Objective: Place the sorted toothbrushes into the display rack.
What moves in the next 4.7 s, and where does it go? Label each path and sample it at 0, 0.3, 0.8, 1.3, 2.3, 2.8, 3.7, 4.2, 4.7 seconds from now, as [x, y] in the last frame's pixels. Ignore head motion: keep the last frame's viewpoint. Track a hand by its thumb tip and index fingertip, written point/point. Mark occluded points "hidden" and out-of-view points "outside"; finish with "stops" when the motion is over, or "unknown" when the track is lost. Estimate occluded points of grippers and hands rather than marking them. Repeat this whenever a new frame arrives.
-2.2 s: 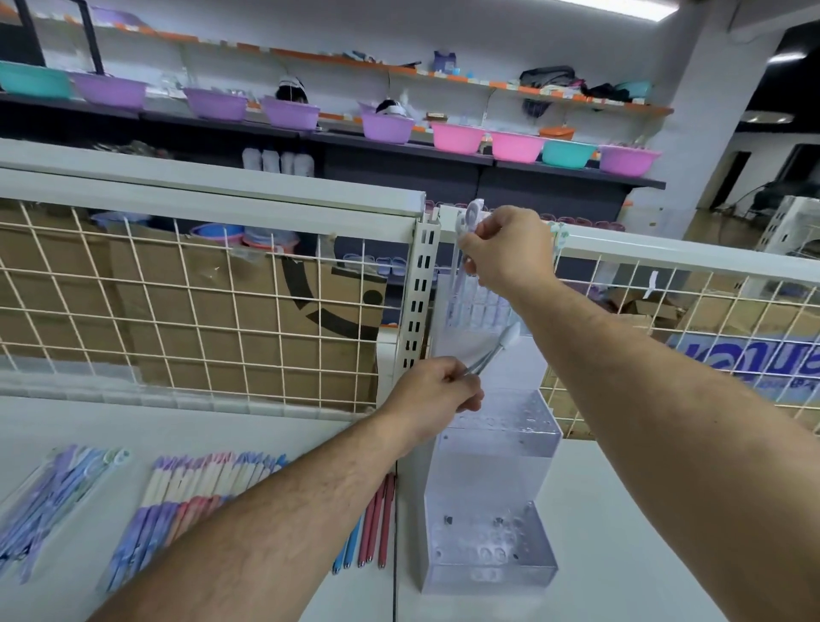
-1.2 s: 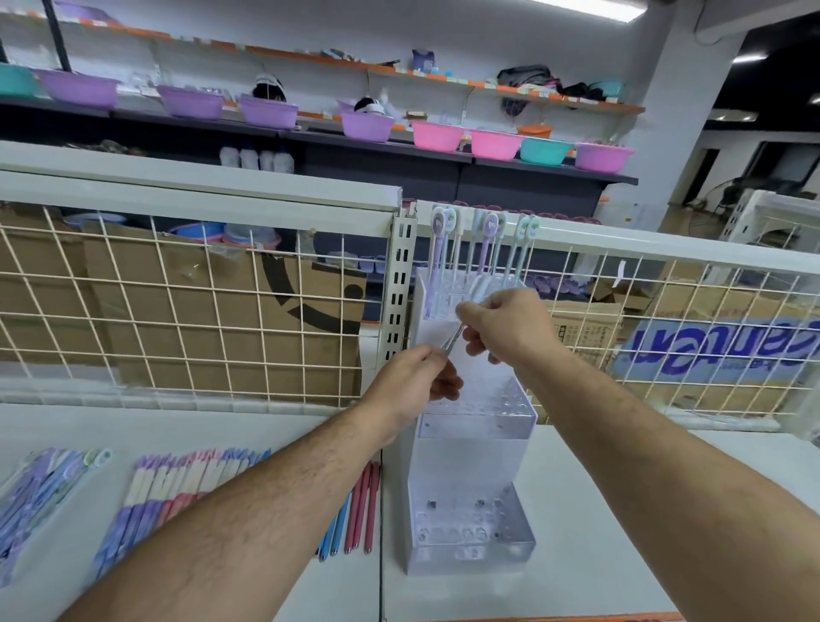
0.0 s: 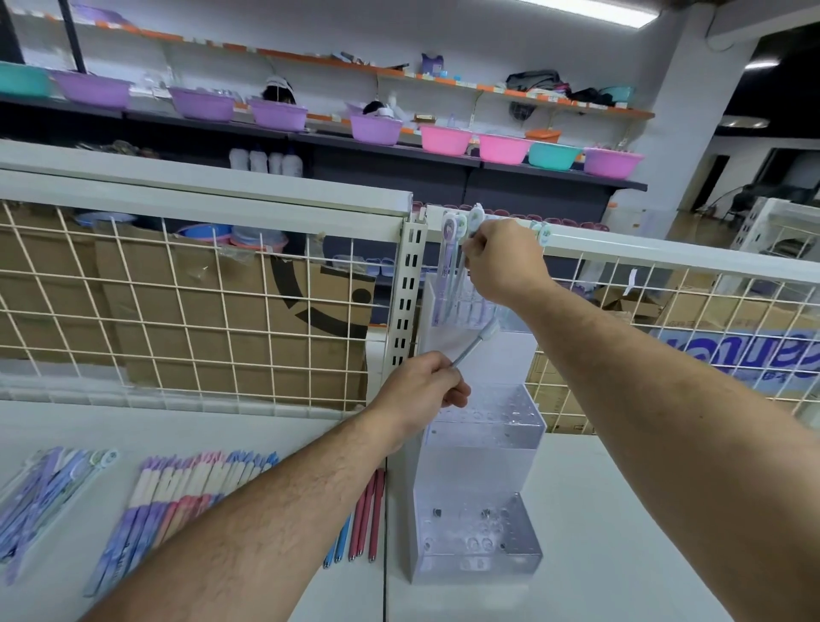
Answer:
pale blue-grey toothbrush: [464, 354] [465, 353] [468, 348] [466, 352] [474, 271] [476, 272] [476, 272] hidden hidden
left hand: [453, 376]/[462, 385] [455, 373]/[463, 385] [451, 358]/[467, 382] [459, 362]/[471, 379] [461, 395]/[481, 393] [467, 393]/[484, 388] [367, 421]/[378, 412] [156, 455]/[170, 434] [6, 490]/outside
right hand: [474, 235]/[473, 255] [477, 255]/[478, 282] [470, 340]/[476, 351] [466, 334]/[470, 335] [480, 266]/[475, 271] [493, 306]/[492, 311] [410, 405]/[409, 395] [190, 462]/[205, 439] [54, 484]/[74, 467]

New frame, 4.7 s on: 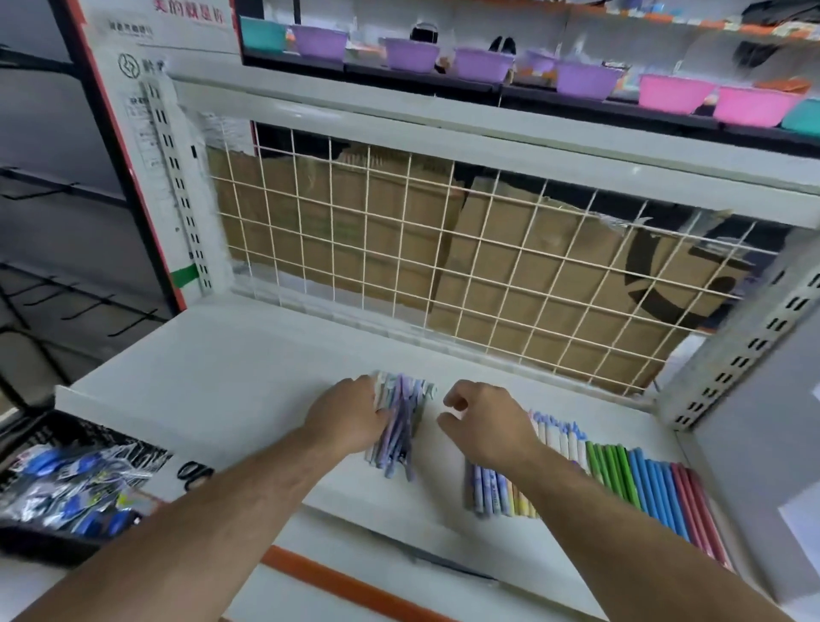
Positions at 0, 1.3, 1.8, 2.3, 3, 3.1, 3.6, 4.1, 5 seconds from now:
white toothbrush with green head: hidden hidden [414, 373] [579, 405] outside outside outside outside outside
white toothbrush: hidden hidden [407, 370] [566, 403] outside outside outside outside outside
white toothbrush: hidden hidden [403, 368] [557, 396] outside outside outside outside outside
left hand: [388, 403]/[369, 394] [345, 412]/[350, 409] [409, 381]/[404, 387] [570, 416]/[567, 416] outside outside outside outside outside
right hand: [443, 411]/[443, 398] [437, 413]/[434, 410] [446, 399]/[448, 408] [576, 392]/[582, 404] outside outside outside outside outside

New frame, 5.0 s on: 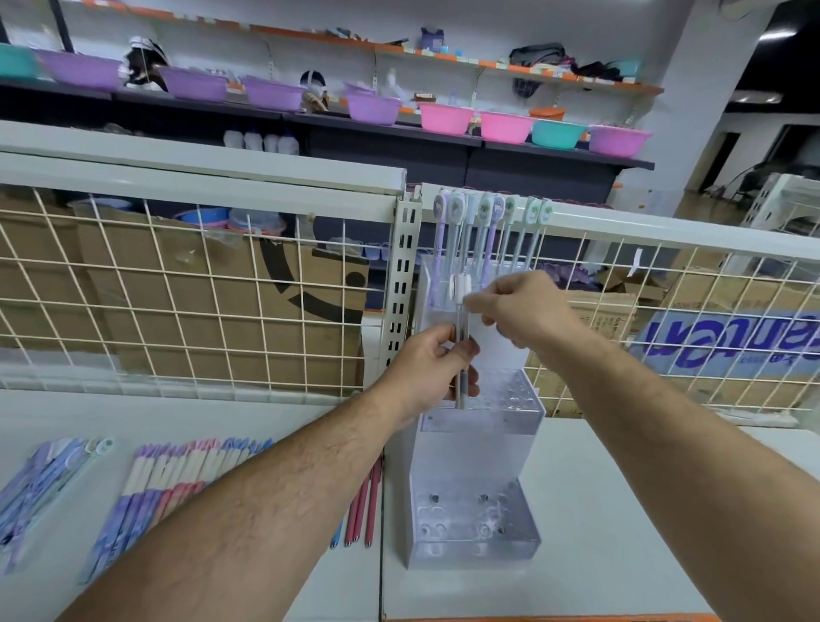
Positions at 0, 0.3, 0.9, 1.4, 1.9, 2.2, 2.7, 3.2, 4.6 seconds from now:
white toothbrush: [464, 340] [472, 329] [530, 218] [503, 245] [505, 250] hidden hidden hidden hidden
white toothbrush: [457, 340] [461, 341] [457, 340] [458, 339] [461, 339] [471, 335] [544, 215] [513, 245] hidden
left hand: [471, 342]/[474, 349] [472, 346]/[474, 361] [464, 340]/[470, 358] [464, 339]/[473, 355] [471, 340]/[468, 359] [483, 355]/[478, 354] [471, 381]/[466, 377] [470, 382]/[468, 376] [415, 390]/[415, 378]
right hand: [464, 299]/[480, 317] [476, 303]/[481, 319] [533, 199]/[526, 206] [507, 229]/[505, 253] [467, 287]/[484, 307] [463, 328]/[480, 338] [545, 194]/[541, 209] [516, 235]/[515, 257] [450, 388]/[447, 366]

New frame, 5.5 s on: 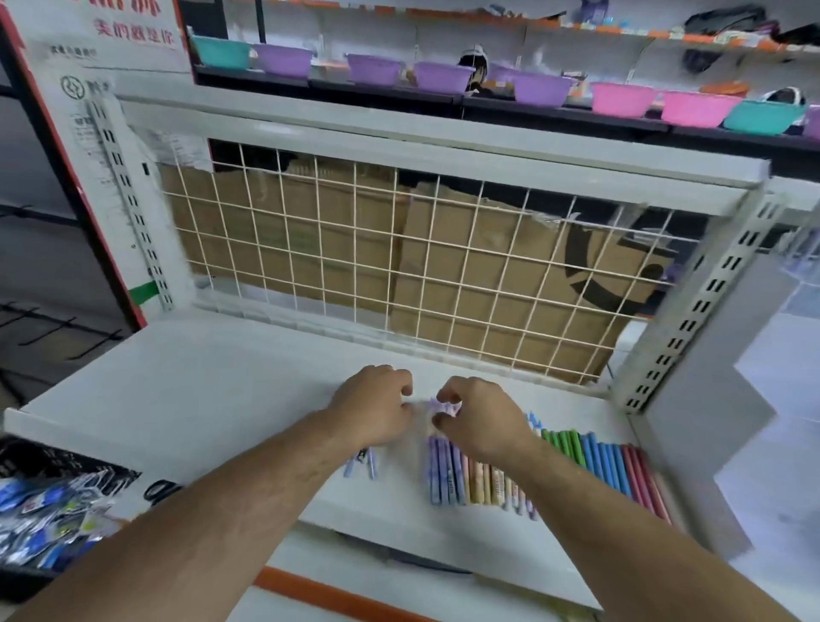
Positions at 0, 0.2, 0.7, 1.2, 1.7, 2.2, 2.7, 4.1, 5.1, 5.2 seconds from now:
purple toothbrush: hidden hidden hidden hidden [337, 404] [438, 378] [621, 420] outside outside outside
purple toothbrush: hidden hidden hidden hidden [333, 403] [435, 379] [605, 419] outside outside outside
light blue toothbrush: hidden hidden hidden hidden hidden [430, 374] [598, 410] [819, 340] outside outside
left hand: [409, 400]/[408, 392] [367, 401]/[352, 409] [347, 406]/[340, 412] [345, 413]/[340, 412] [336, 399]/[335, 396] [436, 371]/[447, 371] [611, 410]/[627, 414] outside outside outside
right hand: [439, 412]/[437, 397] [413, 409]/[413, 396] [402, 402]/[401, 395] [403, 405]/[400, 400] [409, 406]/[405, 403] [450, 361]/[447, 384] [618, 390]/[626, 404] outside outside outside

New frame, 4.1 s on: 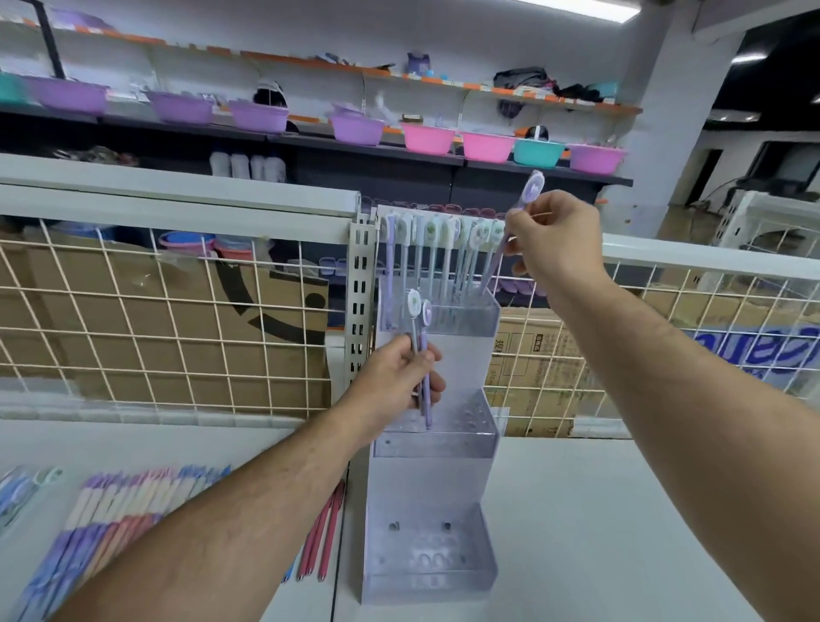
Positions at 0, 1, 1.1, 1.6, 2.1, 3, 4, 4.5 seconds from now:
purple toothbrush: [506, 236] [475, 275] stops
purple toothbrush: [427, 365] [428, 367] [431, 360] [521, 244] [488, 275] hidden hidden hidden
light blue toothbrush: [418, 350] [422, 352] [424, 352] [421, 352] [421, 347] [432, 271] [399, 262] [397, 268]
left hand: [426, 353]/[436, 359] [430, 350]/[444, 368] [432, 353]/[447, 369] [431, 349]/[448, 364] [428, 345]/[449, 356] [403, 400]/[408, 393] stops
right hand: [515, 207]/[516, 217] [428, 343]/[432, 355] [435, 338]/[440, 347] [541, 214]/[533, 224] [493, 253]/[489, 267] [433, 246]/[436, 265] [396, 243]/[405, 270] [395, 246]/[400, 268]

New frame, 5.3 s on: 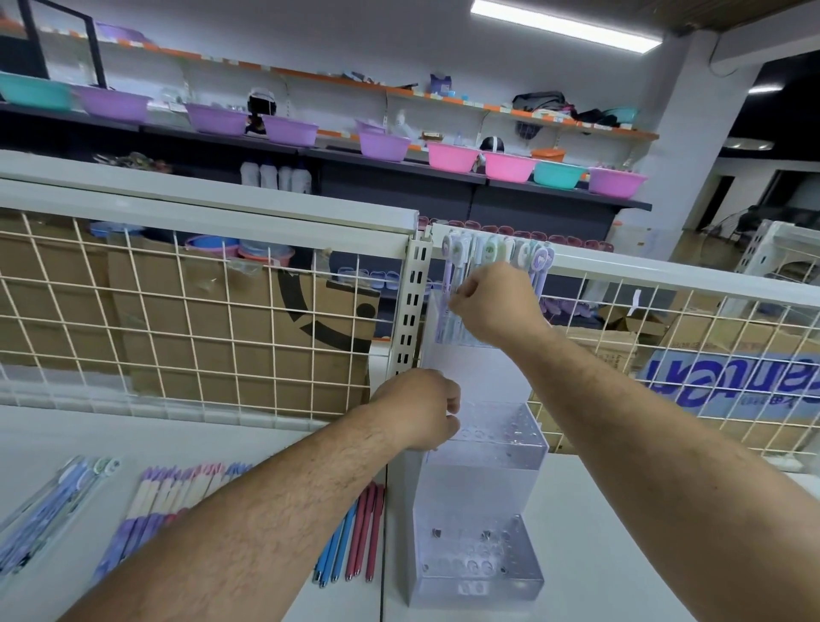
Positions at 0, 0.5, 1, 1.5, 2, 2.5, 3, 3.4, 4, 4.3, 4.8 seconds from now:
white toothbrush with grey handle: hidden hidden hidden hidden hidden hidden [14, 518] [54, 465] [226, 478] [339, 481] [489, 439]
pair of blue and white toothbrushes: hidden hidden hidden hidden [21, 516] [17, 512] [8, 521] [40, 472] [209, 483] [320, 489] [472, 457]
left hand: [455, 414]/[453, 406] [436, 402]/[432, 389] [372, 432]/[371, 417] [133, 488]/[140, 471] [40, 512]/[8, 504] [28, 506]/outside [4, 518]/[17, 502] [44, 460]/[49, 477] [224, 474]/[228, 495] [331, 482]/[347, 493] [481, 442]/[496, 452]
right hand: [457, 295]/[466, 311] [469, 396]/[468, 379] [399, 427]/[395, 404] [165, 485]/[174, 455] [74, 496]/[88, 475] [69, 497]/[83, 486] [84, 503]/[95, 493] [92, 488]/[88, 492] [225, 464]/[232, 478] [328, 462]/[352, 480] [475, 421]/[495, 439]

